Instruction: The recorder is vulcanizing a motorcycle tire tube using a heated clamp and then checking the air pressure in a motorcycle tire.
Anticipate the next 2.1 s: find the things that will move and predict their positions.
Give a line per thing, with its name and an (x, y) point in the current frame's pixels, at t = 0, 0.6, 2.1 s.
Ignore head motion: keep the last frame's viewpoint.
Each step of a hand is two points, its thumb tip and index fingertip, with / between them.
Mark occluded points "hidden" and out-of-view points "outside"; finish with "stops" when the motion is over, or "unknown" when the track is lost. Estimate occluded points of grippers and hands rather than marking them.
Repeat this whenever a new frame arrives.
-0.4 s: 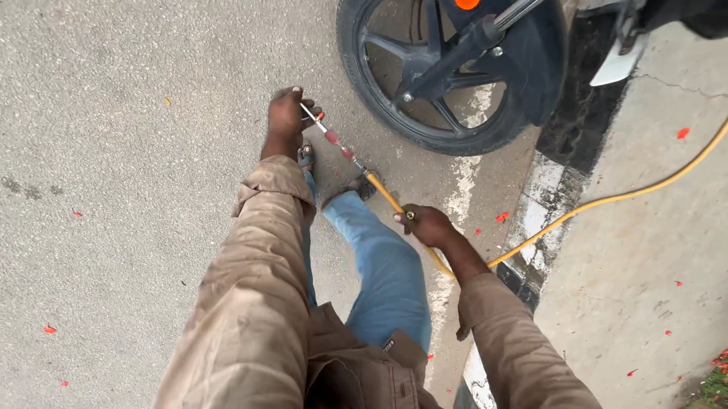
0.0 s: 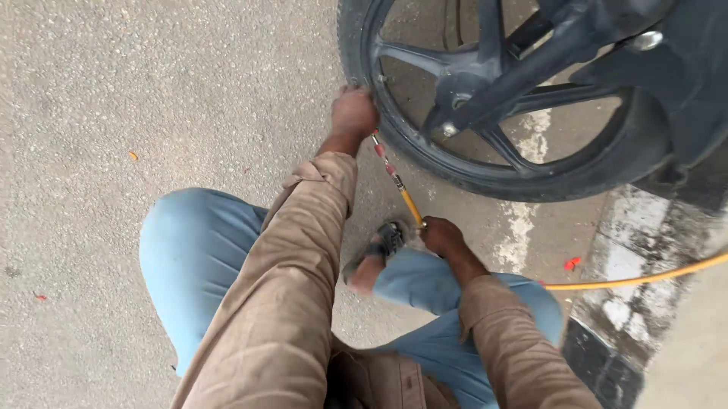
yellow air hose with metal nozzle: (412, 208) (372, 177) (372, 177)
small tire pressure gauge: (423, 225) (393, 155) (400, 113)
left hand: (367, 104)/(367, 103) (383, 65)/(380, 59) (383, 80)/(381, 72)
right hand: (420, 228)/(422, 226) (383, 163)/(392, 162) (400, 102)/(399, 96)

